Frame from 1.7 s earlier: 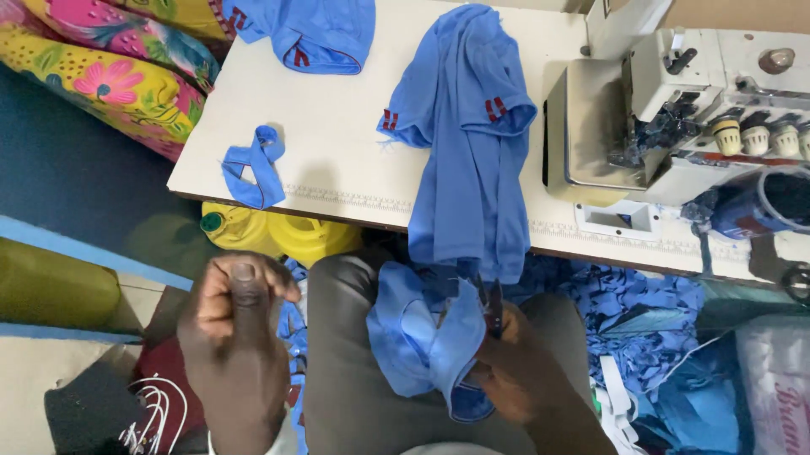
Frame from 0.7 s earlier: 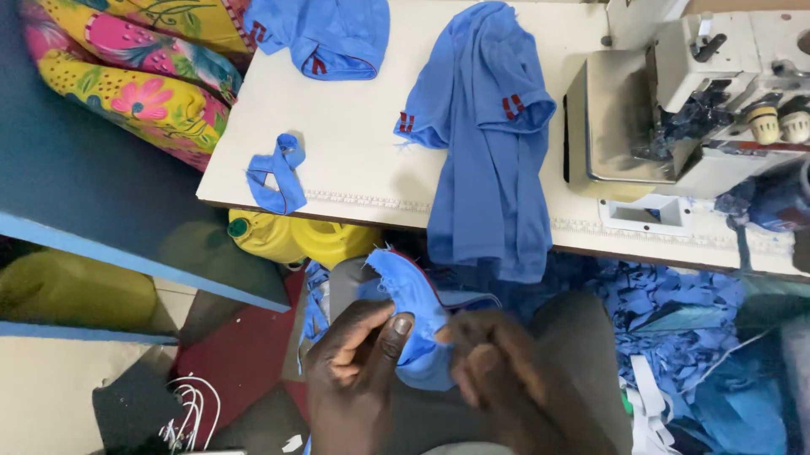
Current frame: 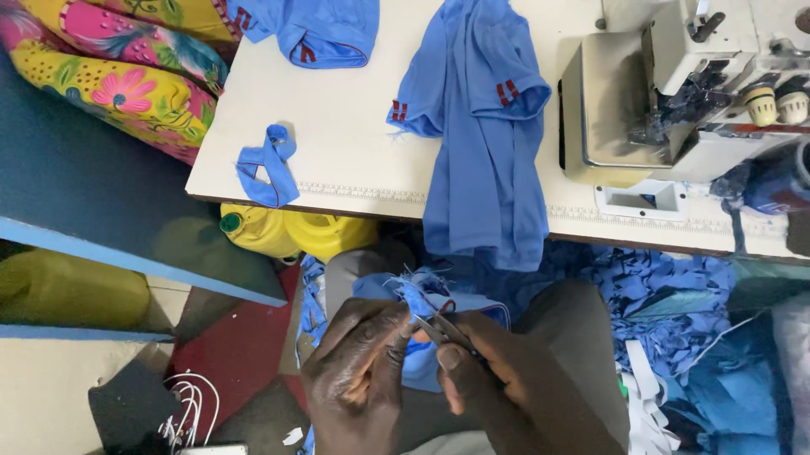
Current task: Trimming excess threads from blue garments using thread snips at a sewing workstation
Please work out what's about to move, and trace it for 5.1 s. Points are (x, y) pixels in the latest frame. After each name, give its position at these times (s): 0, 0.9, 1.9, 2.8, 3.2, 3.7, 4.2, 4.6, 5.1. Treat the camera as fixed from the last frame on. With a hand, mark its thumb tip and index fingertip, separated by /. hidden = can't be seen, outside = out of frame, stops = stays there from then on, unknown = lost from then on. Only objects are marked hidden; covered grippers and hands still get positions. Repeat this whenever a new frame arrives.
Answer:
blue sleeve piece with red-trimmed cuff band: (424, 316) (434, 319) (425, 323) (430, 323) (428, 299) (429, 296) (429, 297) (437, 295) (425, 320)
dark-handled thread snips: (456, 339) (501, 284) (464, 300) (488, 306) (468, 314) (441, 324) (428, 339) (431, 334) (498, 312)
left hand: (405, 320)/(418, 315) (416, 345)/(433, 328) (448, 333)/(420, 292) (412, 306)/(402, 336) (406, 302)/(399, 314) (403, 329)/(387, 326) (400, 333)/(386, 343) (409, 335)/(388, 353) (406, 329)/(394, 343)
right hand: (444, 346)/(420, 360) (511, 370)/(501, 259) (427, 338)/(437, 319) (448, 314)/(446, 306) (493, 312)/(437, 328) (453, 323)/(445, 367) (440, 350)/(411, 326) (439, 341)/(414, 345) (456, 318)/(441, 285)

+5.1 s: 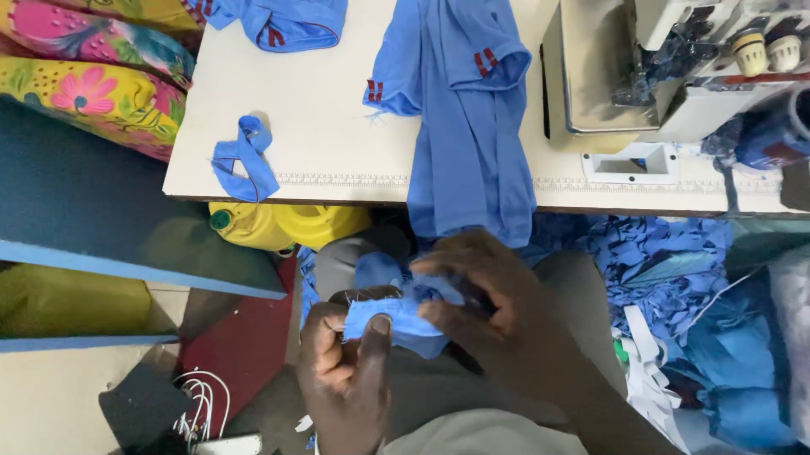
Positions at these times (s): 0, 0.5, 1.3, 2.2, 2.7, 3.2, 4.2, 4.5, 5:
blue sleeve piece with red-trimmed cuff band: (399, 310) (395, 308) (410, 298) (416, 287) (422, 292) (394, 323) (417, 273) (362, 266) (372, 308)
dark-handled thread snips: (471, 296) (439, 307) (458, 280) (437, 335) (434, 326) (432, 315) (453, 273) (418, 242) (420, 292)
left hand: (381, 319)/(369, 335) (400, 299)/(409, 302) (395, 300)/(399, 321) (390, 314)/(398, 301) (403, 347)/(415, 321) (376, 318)/(390, 324) (417, 282)/(414, 274) (315, 188)/(319, 222) (348, 313)/(353, 340)
right hand: (427, 306)/(413, 272) (412, 310)/(414, 301) (459, 293)/(434, 290) (438, 303)/(442, 366) (434, 324)/(444, 369) (408, 332)/(392, 305) (426, 271)/(426, 273) (357, 244)/(371, 232) (394, 301)/(393, 287)

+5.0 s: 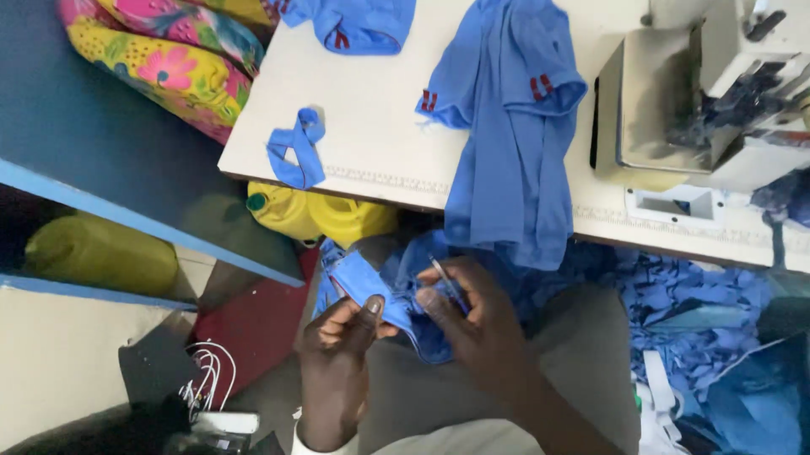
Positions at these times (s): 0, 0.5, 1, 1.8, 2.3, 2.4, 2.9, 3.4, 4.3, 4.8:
blue sleeve piece with red-trimmed cuff band: (402, 297) (402, 286) (413, 287) (399, 300) (406, 281) (402, 281) (385, 295) (407, 288) (416, 288) (419, 286)
dark-handled thread snips: (451, 287) (429, 346) (434, 345) (444, 307) (425, 309) (423, 312) (432, 293) (427, 317) (422, 313) (423, 304)
left hand: (379, 299)/(381, 324) (379, 308)/(395, 322) (392, 313)/(402, 311) (375, 301)/(368, 332) (395, 297)/(397, 312) (384, 290)/(389, 296) (345, 280)/(355, 299) (358, 304)/(372, 309) (365, 306)/(376, 305) (376, 311)/(392, 316)
right hand: (426, 292)/(425, 279) (433, 321)/(407, 349) (433, 317)/(402, 340) (408, 322)/(408, 294) (406, 310)/(415, 320) (409, 314)/(418, 325) (409, 294)/(424, 310) (441, 307)/(406, 335) (434, 313)/(403, 334) (429, 313)/(414, 334)

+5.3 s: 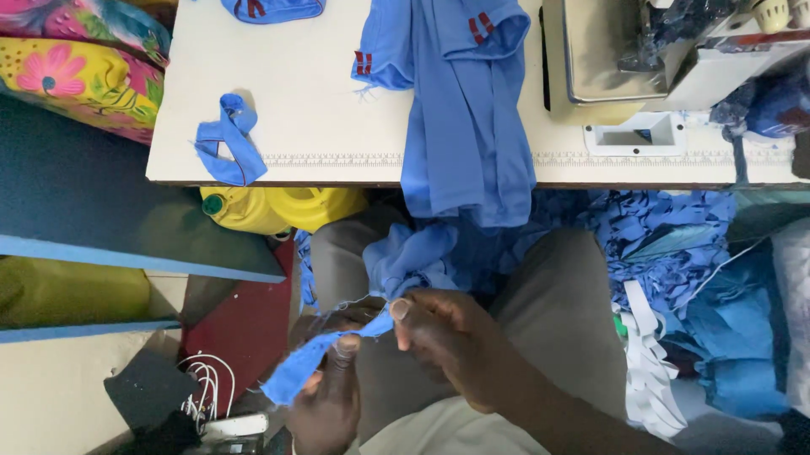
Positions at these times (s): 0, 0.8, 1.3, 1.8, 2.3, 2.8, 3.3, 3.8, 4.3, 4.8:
blue sleeve piece with red-trimmed cuff band: (392, 281) (379, 289) (355, 316) (360, 306) (367, 298) (364, 276) (381, 278) (390, 276) (401, 278) (381, 283)
dark-handled thread snips: (395, 299) (405, 297) (409, 318) (408, 307) (410, 320) (399, 317) (386, 313) (391, 310) (437, 293) (425, 296)
left hand: (348, 345)/(343, 384) (372, 298)/(388, 289) (232, 301)/(257, 304) (303, 303)/(329, 321) (341, 314)/(346, 309) (329, 298)/(346, 310) (355, 306)/(362, 289) (373, 314)/(381, 303) (370, 311)/(393, 298) (366, 289)/(379, 293)
right hand: (397, 302)/(409, 345) (387, 305)/(396, 317) (387, 330)/(398, 343) (374, 319)/(371, 328) (380, 326)/(368, 320) (438, 310)/(392, 314) (391, 329)/(365, 319) (396, 321)/(373, 322) (445, 278)/(435, 334) (395, 301)/(404, 297)

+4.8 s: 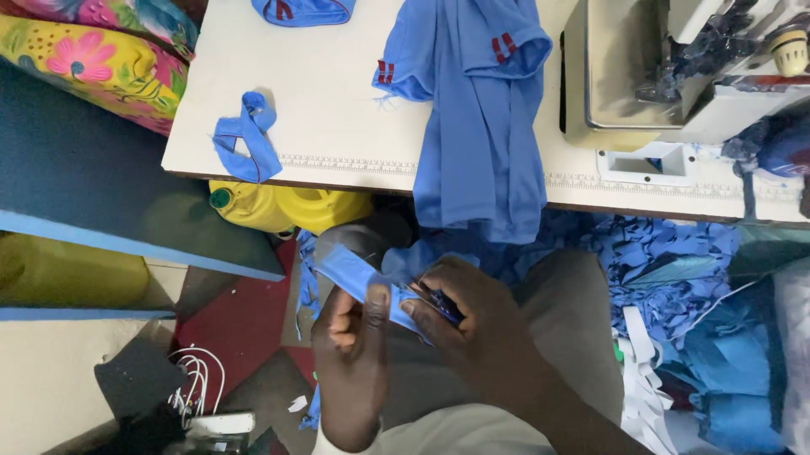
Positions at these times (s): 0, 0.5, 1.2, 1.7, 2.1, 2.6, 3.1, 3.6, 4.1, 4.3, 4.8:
blue sleeve piece with red-trimmed cuff band: (395, 284) (398, 295) (412, 268) (413, 267) (418, 274) (421, 270) (422, 268) (424, 268) (403, 285) (407, 287) (389, 293)
dark-handled thread snips: (437, 301) (452, 294) (426, 303) (441, 317) (473, 297) (430, 300) (430, 301) (435, 287) (452, 296) (453, 293) (469, 316)
left hand: (379, 289)/(391, 294) (379, 283)/(386, 299) (379, 283)/(391, 268) (399, 293)/(402, 276) (381, 292)/(393, 279) (394, 294)/(401, 283) (399, 297)/(406, 276) (422, 309)/(433, 293) (385, 295)/(384, 271) (393, 285)/(405, 288) (305, 255)/(304, 246)
right hand: (408, 303)/(416, 300) (414, 305)/(417, 314) (445, 307)/(395, 311) (449, 290)/(404, 325) (473, 264)/(459, 315) (445, 318)/(413, 314) (445, 315)/(415, 314) (447, 292)/(451, 328) (421, 302)/(420, 289) (431, 293)/(429, 293) (440, 318)/(443, 332)

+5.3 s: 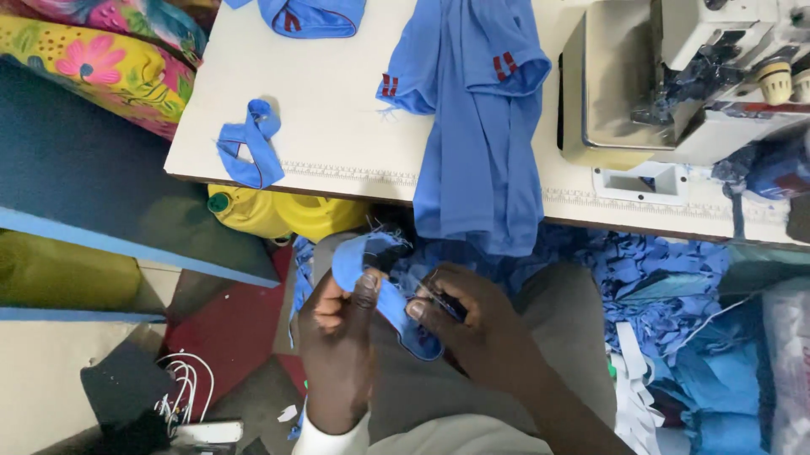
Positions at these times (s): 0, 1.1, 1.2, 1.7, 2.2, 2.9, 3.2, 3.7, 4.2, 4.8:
blue sleeve piece with red-trimmed cuff band: (390, 293) (409, 276) (412, 275) (415, 274) (419, 276) (403, 295) (401, 288) (413, 296) (415, 274) (416, 274)
dark-handled thread snips: (442, 301) (412, 318) (413, 314) (416, 310) (427, 307) (444, 304) (441, 302) (477, 295) (430, 312) (433, 318)
left hand: (373, 271)/(377, 251) (382, 291)/(391, 295) (381, 292)/(393, 302) (384, 298)/(395, 295) (399, 300)/(409, 304) (385, 292)/(396, 288) (400, 291)/(410, 304) (392, 286)/(406, 285) (390, 288)/(400, 282) (389, 289)/(401, 289)
right hand: (413, 301)/(432, 316) (420, 326)/(403, 347) (420, 327)/(398, 331) (425, 324)/(398, 322) (426, 314)/(418, 340) (414, 305)/(418, 306) (419, 299)/(425, 301) (449, 283)/(447, 289) (447, 308)/(402, 321) (446, 308)/(400, 323)

